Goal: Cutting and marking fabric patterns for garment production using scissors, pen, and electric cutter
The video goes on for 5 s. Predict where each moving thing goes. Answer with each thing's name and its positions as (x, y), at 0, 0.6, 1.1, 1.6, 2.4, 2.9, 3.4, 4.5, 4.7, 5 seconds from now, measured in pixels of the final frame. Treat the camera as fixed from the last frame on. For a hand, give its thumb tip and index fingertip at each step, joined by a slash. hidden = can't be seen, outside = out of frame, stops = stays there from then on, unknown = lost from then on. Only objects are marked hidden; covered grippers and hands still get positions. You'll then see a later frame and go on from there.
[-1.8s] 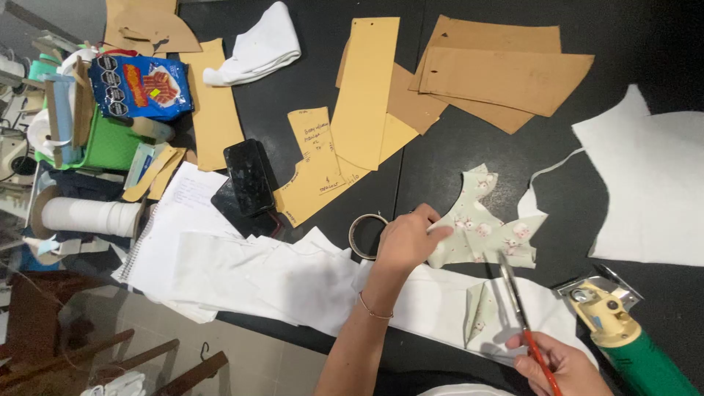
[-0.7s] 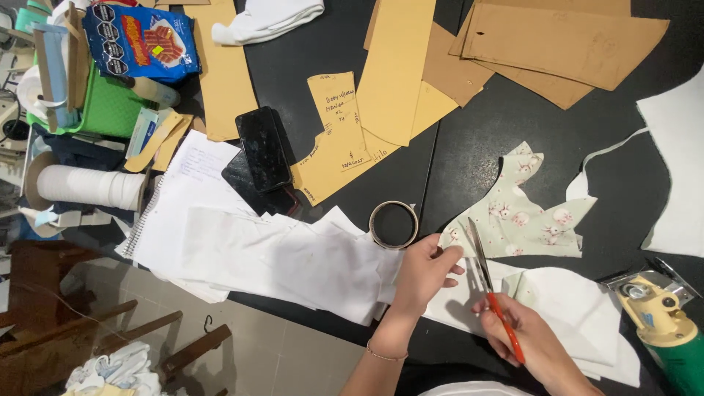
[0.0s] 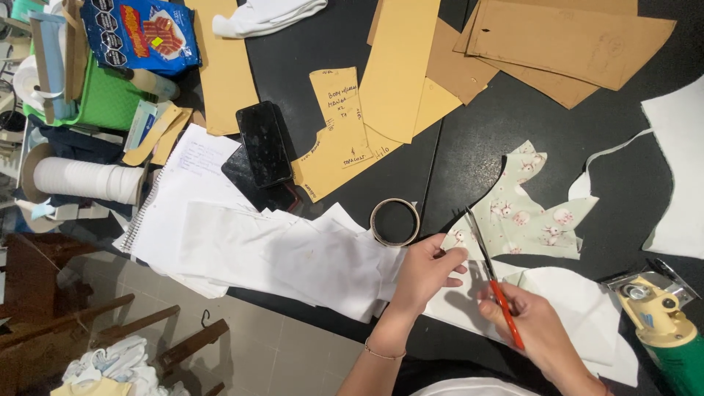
red-handled scissors: (493, 280) (482, 281) (475, 285) (473, 279) (508, 311) (528, 329) (527, 327) (504, 296) (503, 296) (501, 286)
green floral fabric scrap: (517, 216) (509, 222) (501, 249) (501, 249) (501, 249) (528, 237) (525, 228) stops
small floral fabric cutting: hidden (446, 265) (446, 245) (442, 257) (408, 275) (408, 275) (408, 275) hidden hidden hidden
left hand: (465, 251)/(465, 256) (441, 291)/(437, 295) (444, 264)/(436, 237) (439, 268)/(429, 268) (375, 284)/(381, 272) (472, 231)/(466, 232) (477, 238)/(465, 241) (480, 259)/(471, 243) (480, 258)/(472, 242) (485, 269)/(463, 243)
right hand: (476, 302)/(474, 301) (471, 310)/(469, 303) (465, 297)/(461, 309) (464, 304)/(457, 302) unknown

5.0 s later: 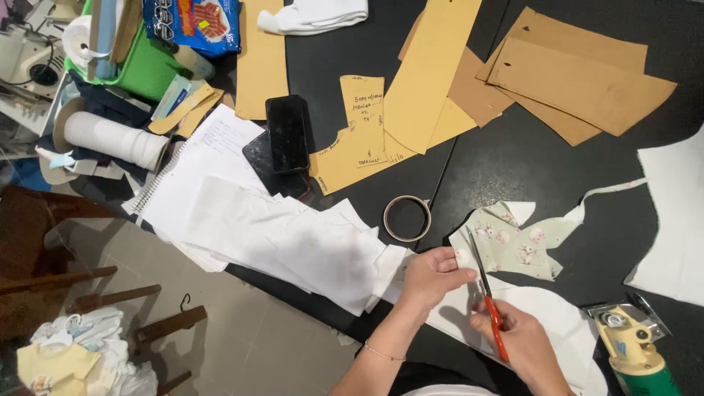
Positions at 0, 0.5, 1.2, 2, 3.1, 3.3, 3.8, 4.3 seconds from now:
red-handled scissors: (487, 295) (484, 288) (488, 289) (489, 279) (525, 231) (528, 232) (527, 226) (537, 227)
small floral fabric cutting: hidden hidden (458, 241) (455, 241) (410, 268) (404, 273) stops
left hand: (475, 275)/(457, 252) (473, 280)/(468, 258) (452, 244)/(456, 242) (457, 246)/(454, 252) (400, 279)/(404, 251) (371, 265)/(372, 251) (389, 277)/(375, 268) (383, 269)/(381, 269)
right hand: (471, 317)/(470, 312) (467, 310)/(467, 300) (486, 322)/(470, 306) (479, 315)/(490, 301) (520, 266)/(552, 256) (537, 269)/(556, 252) (531, 275)/(553, 224) (403, 275)/(423, 271)

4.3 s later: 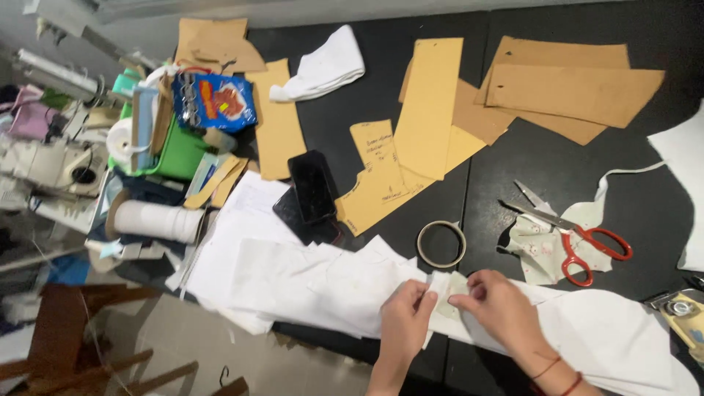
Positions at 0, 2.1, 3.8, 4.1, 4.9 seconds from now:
cut white fabric panels: (577, 333) (345, 31) (362, 52) stops
large white-backed floral fabric: (685, 171) (685, 171) (685, 171) (685, 171) outside
left hand: (433, 295)/(430, 296) (323, 35)/(318, 35) (605, 250)/(602, 222) outside outside

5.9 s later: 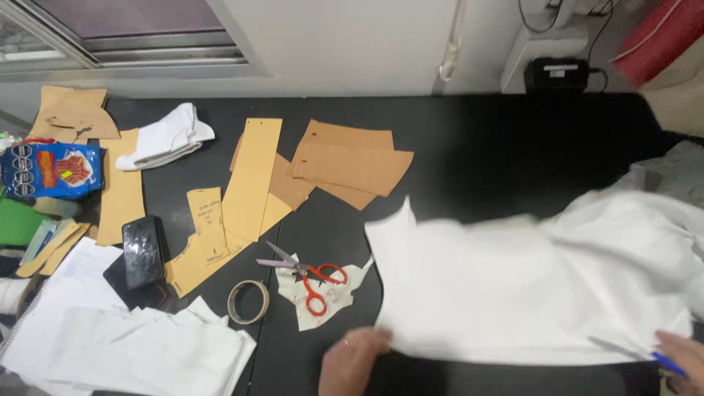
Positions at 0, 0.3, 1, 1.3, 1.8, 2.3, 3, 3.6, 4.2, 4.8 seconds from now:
large white-backed floral fabric: (539, 286) (523, 319) (513, 323) (514, 325) (510, 324) (507, 320) (514, 320) (509, 320) (508, 322) (490, 305)
blue and white pen: (658, 359) (608, 366) (531, 247) (526, 248) (517, 248) (519, 248) (531, 247) (536, 233) (507, 233) (483, 354)
left hand: (378, 345)/(386, 348) outside/(387, 389) (372, 287)/(365, 282) (373, 285)/(365, 284) (371, 283)/(367, 276) (378, 309)/(381, 308) (381, 315)/(379, 316) (357, 302)/(362, 301) (363, 287)/(364, 280) (414, 340)/(391, 302)
right hand: (673, 375)/(657, 345) (623, 375)/(621, 362) (545, 276)/(546, 254) (538, 275)/(544, 258) (525, 271)/(533, 259) (535, 277)/(532, 257) (545, 265)/(539, 247) (547, 252)/(550, 248) (518, 251)/(518, 235) (477, 340)/(469, 312)

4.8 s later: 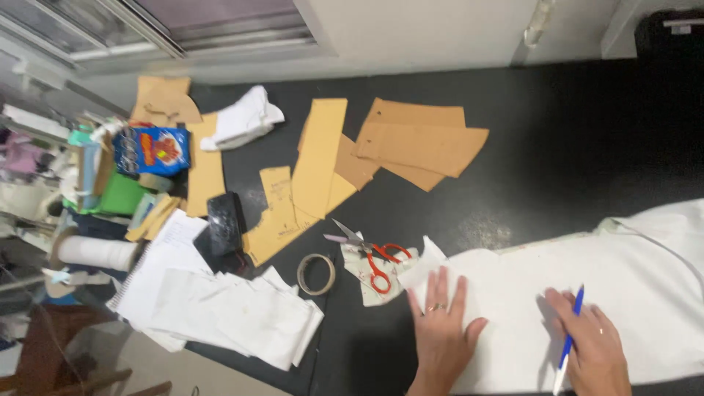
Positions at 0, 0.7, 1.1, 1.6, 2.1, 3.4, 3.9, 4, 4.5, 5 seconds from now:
green floral fabric scrap: (378, 271) (348, 237) (348, 243) (348, 249) stops
blue and white pen: (569, 339) (561, 334) (582, 328) (621, 316) (605, 295) (634, 316) (624, 314) (620, 313) (610, 320) (613, 321)
brown cardboard pattern: (422, 148) (422, 148) (430, 143) (460, 143) (523, 274) (524, 310) (522, 308) stops
left hand: (488, 317)/(462, 278) (366, 256)/(364, 227) (438, 169)/(431, 131) (448, 147)/(443, 149) (532, 292)/(490, 271) (606, 390)/(602, 357) (566, 362)/(542, 300) (566, 362)/(540, 301) (558, 356)/(531, 299) (549, 360)/(520, 300)
right hand: (559, 326)/(550, 295) (542, 336)/(545, 305) (546, 341)/(554, 311) (590, 307)/(590, 284) (582, 295)/(597, 269) (604, 304)/(601, 290) (602, 304)/(594, 289) (605, 303)/(592, 289) (588, 317)/(590, 291) (588, 314)/(590, 295)

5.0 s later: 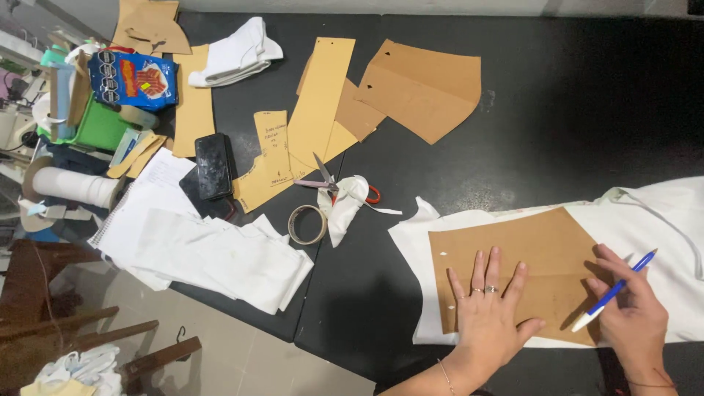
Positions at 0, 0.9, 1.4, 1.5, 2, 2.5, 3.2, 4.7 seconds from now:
large white-backed floral fabric: (616, 236) (616, 236) (616, 236) (616, 236) (606, 261) (616, 264) (647, 261) (647, 261)
blue and white pen: (615, 290) (612, 300) (552, 268) (544, 268) (540, 270) (541, 267) (545, 270) (619, 385)
left hand: (543, 323)/(523, 264) (540, 323)/(527, 266) (543, 325)/(526, 267) (522, 326)/(522, 270) (410, 257)/(399, 254) (414, 250)/(405, 255) (481, 290)/(484, 272) (594, 342)/(595, 257)
right hand: (590, 282)/(596, 264) (593, 287)/(596, 269) (532, 259)/(546, 239) (527, 260)/(542, 237) (499, 280)/(538, 244) (495, 277)/(533, 256) (505, 282)/(540, 243) (609, 372)/(611, 366)

